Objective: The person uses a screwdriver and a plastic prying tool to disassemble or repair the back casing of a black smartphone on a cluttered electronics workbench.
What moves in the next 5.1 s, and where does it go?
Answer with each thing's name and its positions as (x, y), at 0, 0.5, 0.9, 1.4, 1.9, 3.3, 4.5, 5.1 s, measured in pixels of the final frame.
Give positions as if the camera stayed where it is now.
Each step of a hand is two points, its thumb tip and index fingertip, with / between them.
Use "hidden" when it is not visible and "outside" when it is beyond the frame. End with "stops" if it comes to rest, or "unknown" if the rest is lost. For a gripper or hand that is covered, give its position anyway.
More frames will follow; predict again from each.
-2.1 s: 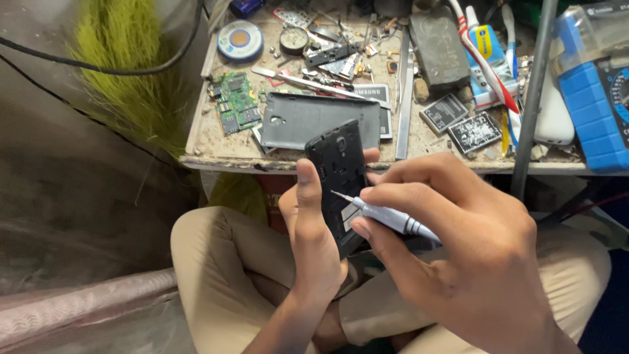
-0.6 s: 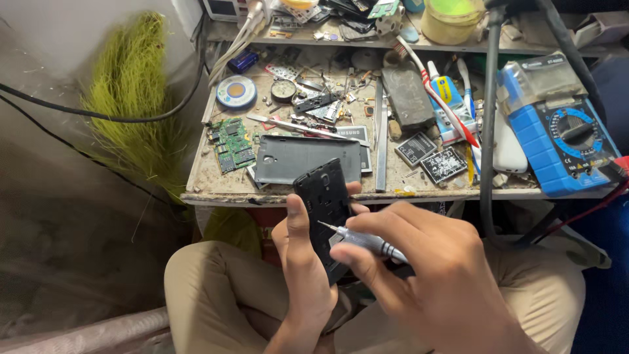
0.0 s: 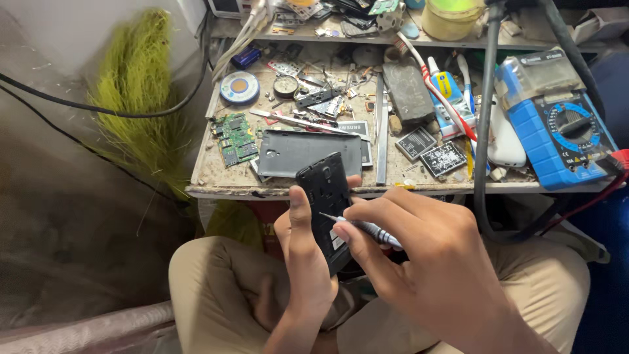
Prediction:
black smartphone without back cover: (328, 209) (326, 206) (326, 202) (325, 205) (328, 203) (322, 206) (324, 196) (324, 209)
silver precision screwdriver: (369, 229) (359, 230) (365, 222) (369, 223) (358, 225) (352, 226) (345, 215) (363, 220)
left hand: (289, 190)/(347, 183) (286, 189)/(343, 181) (286, 186)/(342, 177) (287, 186)/(341, 178) (291, 186)/(344, 177) (288, 187)/(341, 181) (290, 162)/(314, 196) (288, 169)/(338, 183)
right hand: (347, 232)/(353, 219) (347, 240)/(344, 216) (349, 224)/(354, 206) (346, 221)/(359, 206) (346, 231)/(348, 215) (332, 234)/(342, 209) (328, 228)/(332, 202) (326, 213)/(341, 199)

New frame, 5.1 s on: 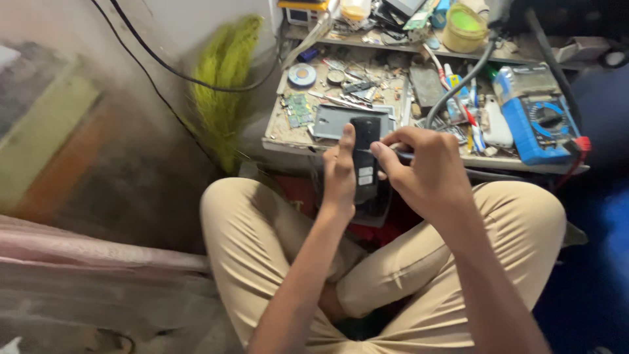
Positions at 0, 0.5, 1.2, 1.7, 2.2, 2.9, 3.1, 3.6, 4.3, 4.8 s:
black smartphone without back cover: (365, 159) (367, 152) (364, 149) (359, 152) (356, 150) (363, 151) (360, 149) (358, 151) (382, 151) (371, 155)
silver precision screwdriver: (399, 154) (398, 152) (394, 151) (387, 153) (380, 149) (389, 142) (388, 138) (378, 141) (425, 142) (430, 119)
left hand: (345, 125)/(376, 143) (346, 124)/(373, 148) (343, 120)/(360, 141) (339, 123)/(366, 138) (335, 120)/(369, 141) (341, 118)/(381, 139) (337, 117)/(379, 138) (337, 114)/(378, 131) (364, 115)/(398, 134) (344, 125)/(382, 128)
right hand: (375, 146)/(384, 142) (384, 159)/(381, 143) (382, 155)/(376, 144) (373, 158)/(372, 143) (368, 157)/(369, 141) (369, 150)/(375, 129) (370, 146)/(377, 125) (357, 144)/(361, 124) (405, 140)/(411, 132) (430, 128)/(431, 109)

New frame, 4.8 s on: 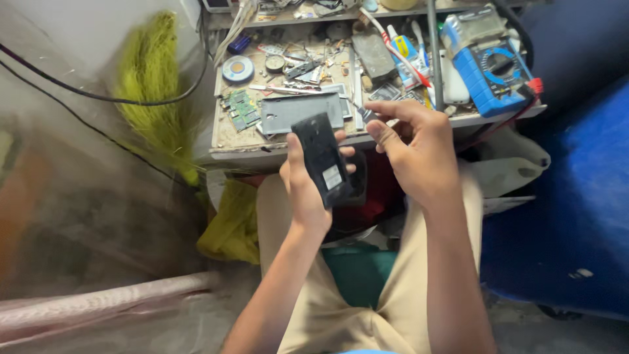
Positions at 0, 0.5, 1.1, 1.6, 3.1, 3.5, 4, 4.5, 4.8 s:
black smartphone without back cover: (322, 159) (332, 231) (311, 261) (300, 245) (320, 188) (323, 187) (324, 183) (322, 184) (321, 178)
silver precision screwdriver: (370, 117) (362, 112) (315, 97) (316, 90) (388, 184) (386, 179) (386, 177) (378, 171) (373, 152)
left hand: (289, 138)/(329, 129) (302, 209)/(342, 203) (287, 241)/(319, 242) (277, 226)/(304, 222) (274, 175)/(339, 167) (275, 176)/(343, 165) (273, 176)/(340, 160) (285, 177)/(336, 161) (286, 169)/(338, 160)
right hand: (370, 127)/(369, 107) (343, 106)/(335, 112) (296, 103)/(302, 100) (295, 97)/(301, 93) (381, 190)/(387, 174) (375, 176)/(382, 168) (374, 174)/(380, 168) (362, 160)/(374, 165) (351, 144)/(361, 148)

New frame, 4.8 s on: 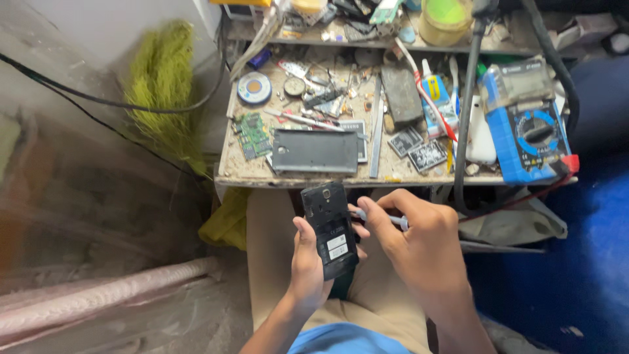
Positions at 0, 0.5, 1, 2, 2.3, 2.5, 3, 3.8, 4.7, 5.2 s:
black smartphone without back cover: (330, 230) (327, 220) (322, 218) (319, 217) (319, 217) (318, 218) (320, 220) stops
silver precision screwdriver: (387, 219) (372, 203) (372, 205) (355, 205) (369, 203) (366, 204) (363, 207) (368, 207) stops
left hand: (295, 219)/(351, 208) (292, 205)/(345, 200) (289, 203)/(341, 201) (287, 200)/(338, 203) (287, 199)/(341, 205) (288, 200)/(338, 203) (290, 196)/(340, 202) stops
right hand: (365, 208)/(375, 210) (363, 208)/(365, 195) (353, 202)/(362, 198) (349, 218)/(346, 194) (351, 194)/(366, 197) (352, 204)/(362, 198) (338, 199)/(364, 205) (343, 204)/(365, 206) (347, 204)/(362, 198) (348, 202)/(365, 199)

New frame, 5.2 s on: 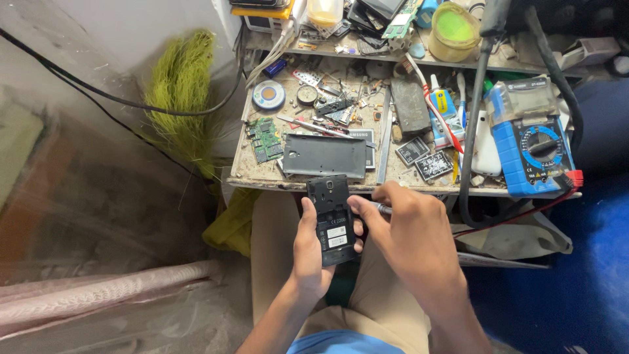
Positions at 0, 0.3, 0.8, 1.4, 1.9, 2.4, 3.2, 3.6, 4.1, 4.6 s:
silver precision screwdriver: (379, 206) (377, 211) (372, 209) (365, 211) (375, 208) (372, 207) (369, 210) (373, 206) (370, 209) (368, 204)
right hand: (357, 204)/(374, 202) (358, 211)/(369, 208) (349, 207)/(364, 212) (349, 212)/(365, 206) (356, 208)/(372, 203) (357, 209)/(373, 207) (359, 212)/(369, 202) (355, 207)/(370, 203) (354, 210)/(368, 208) (357, 207)/(368, 198)

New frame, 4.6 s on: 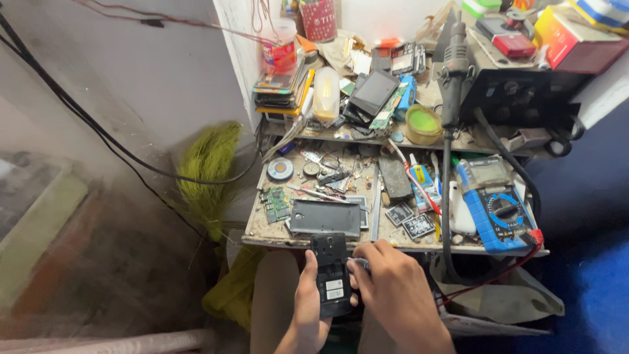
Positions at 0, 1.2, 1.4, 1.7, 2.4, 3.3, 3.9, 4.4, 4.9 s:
right hand: (351, 264)/(360, 257) (355, 275)/(356, 265) (349, 279)/(349, 264) (351, 266)/(359, 267) (351, 266)/(362, 262) (345, 275)/(347, 259) (345, 279)/(339, 263) (349, 267)/(356, 258) (360, 274)/(361, 256)

